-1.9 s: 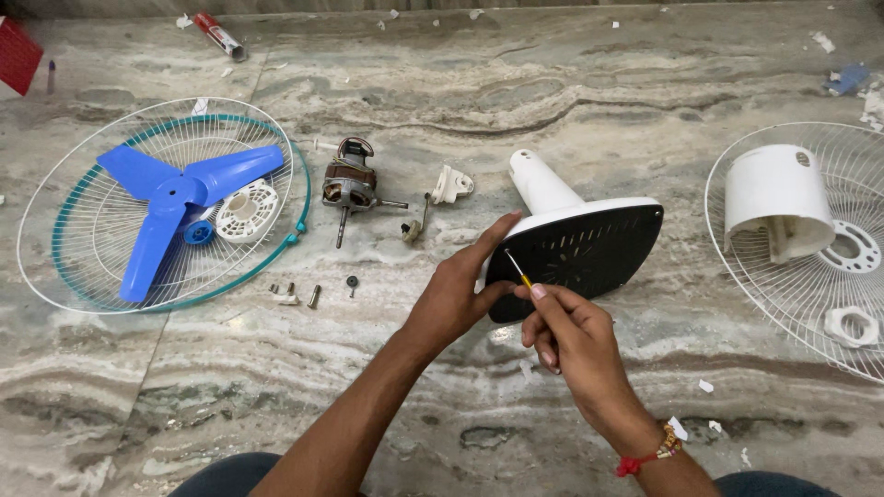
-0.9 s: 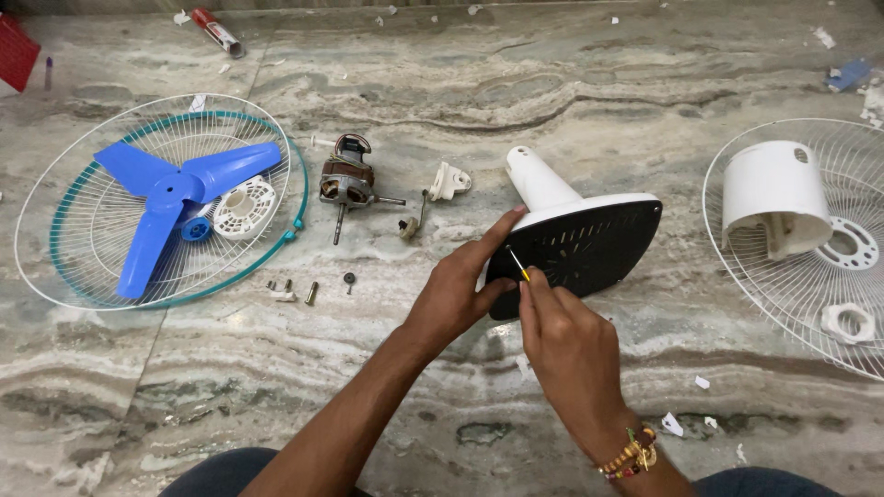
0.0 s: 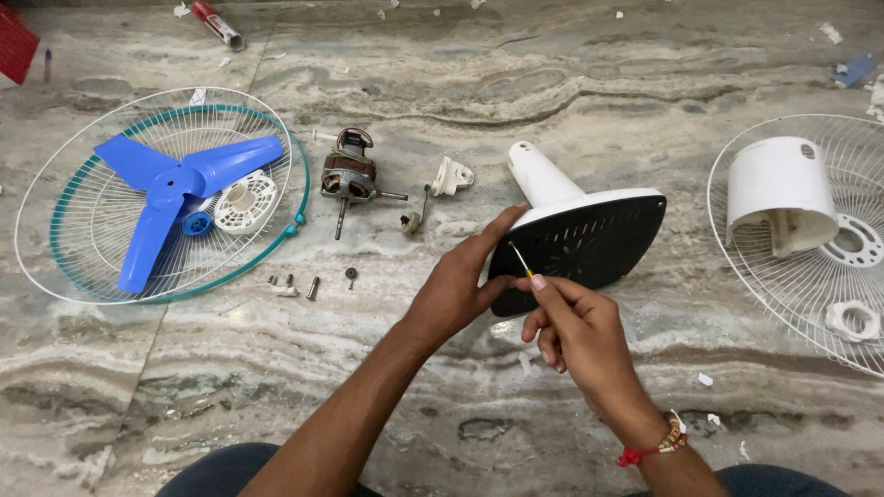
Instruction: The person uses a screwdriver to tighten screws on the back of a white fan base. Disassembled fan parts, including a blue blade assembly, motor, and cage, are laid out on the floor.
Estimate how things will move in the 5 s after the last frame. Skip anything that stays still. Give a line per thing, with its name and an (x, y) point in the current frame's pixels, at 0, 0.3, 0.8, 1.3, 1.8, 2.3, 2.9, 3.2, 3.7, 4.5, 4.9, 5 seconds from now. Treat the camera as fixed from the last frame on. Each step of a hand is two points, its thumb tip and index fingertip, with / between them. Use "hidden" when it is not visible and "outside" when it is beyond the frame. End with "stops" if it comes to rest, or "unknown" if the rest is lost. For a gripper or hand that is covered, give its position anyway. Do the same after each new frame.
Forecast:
right hand: (541, 282)/(517, 290) (535, 282)/(511, 289) (526, 282)/(517, 276) (536, 294)/(540, 282) (530, 285)/(518, 285) (532, 282)/(518, 285) (530, 279)/(522, 274) (535, 289)/(540, 265) (546, 277)/(527, 287) (538, 274)/(511, 292) (529, 285)/(538, 265) (530, 286)/(540, 267)

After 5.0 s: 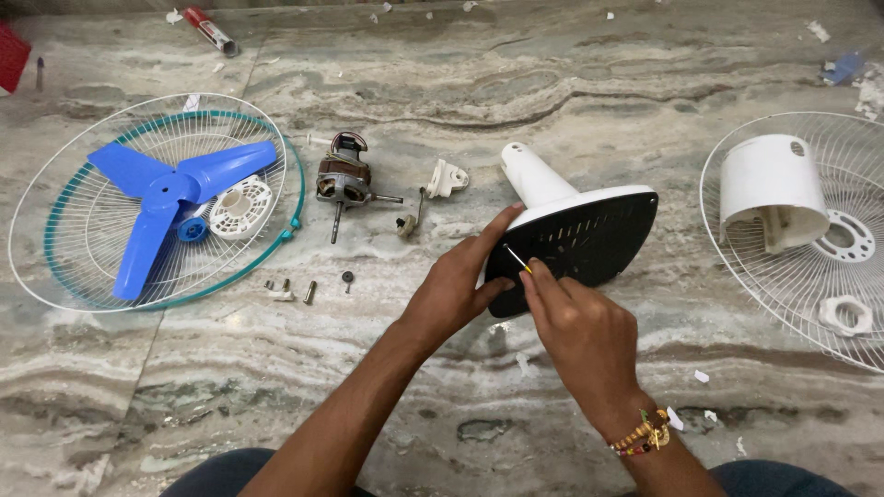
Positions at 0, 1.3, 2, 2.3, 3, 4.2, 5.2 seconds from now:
right hand: (527, 285)/(536, 265) (531, 279)/(514, 289) (534, 285)/(542, 268) (533, 288)/(539, 279) (530, 278)/(519, 286) (530, 279)/(518, 296) (534, 283)/(543, 268)

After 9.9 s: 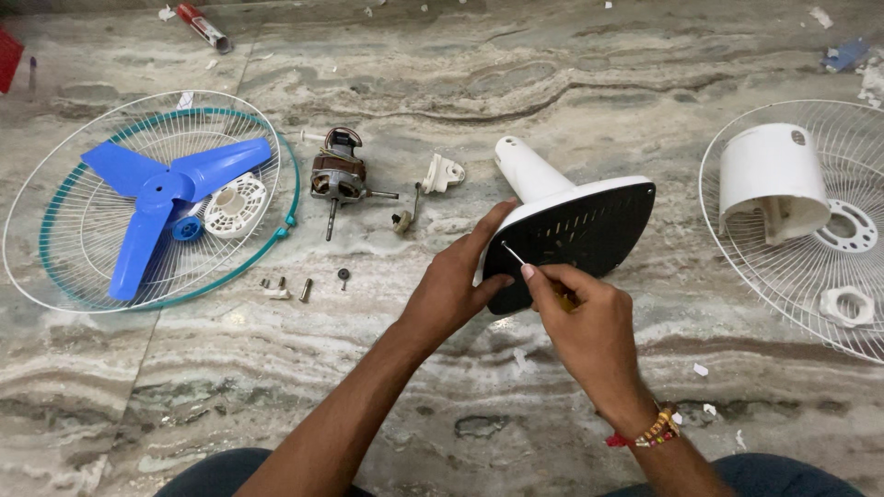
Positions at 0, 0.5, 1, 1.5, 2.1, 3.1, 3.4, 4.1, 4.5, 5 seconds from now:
right hand: (529, 278)/(533, 277) (524, 276)/(527, 277) (530, 274)/(544, 263) (527, 278)/(534, 277) (533, 279)/(531, 276) (534, 280)/(537, 266) (530, 281)/(534, 270) (538, 280)/(540, 257) (533, 278)/(536, 268) (532, 280)/(533, 274)

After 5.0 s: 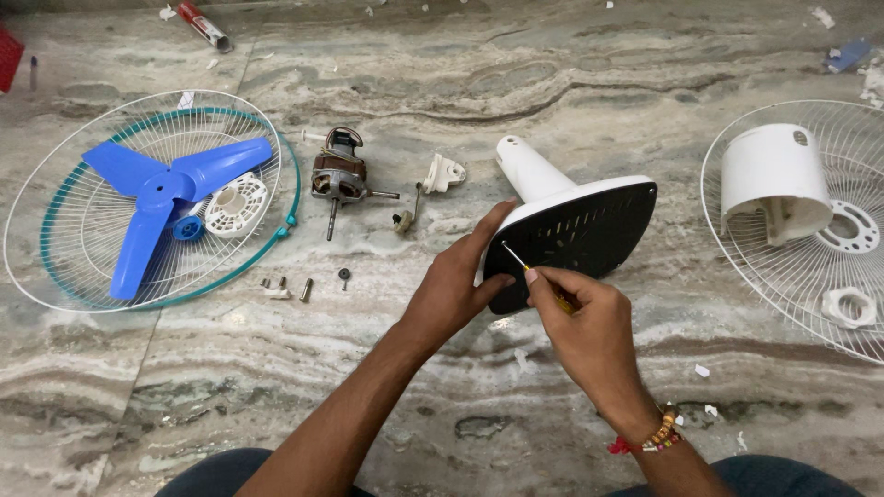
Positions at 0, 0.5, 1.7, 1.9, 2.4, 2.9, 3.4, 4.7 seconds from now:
right hand: (532, 279)/(532, 273) (530, 282)/(535, 261) (527, 279)/(532, 271) (526, 277)/(533, 269) (527, 282)/(532, 254) (537, 277)/(539, 254) (535, 283)/(535, 277) (536, 272)/(539, 255)

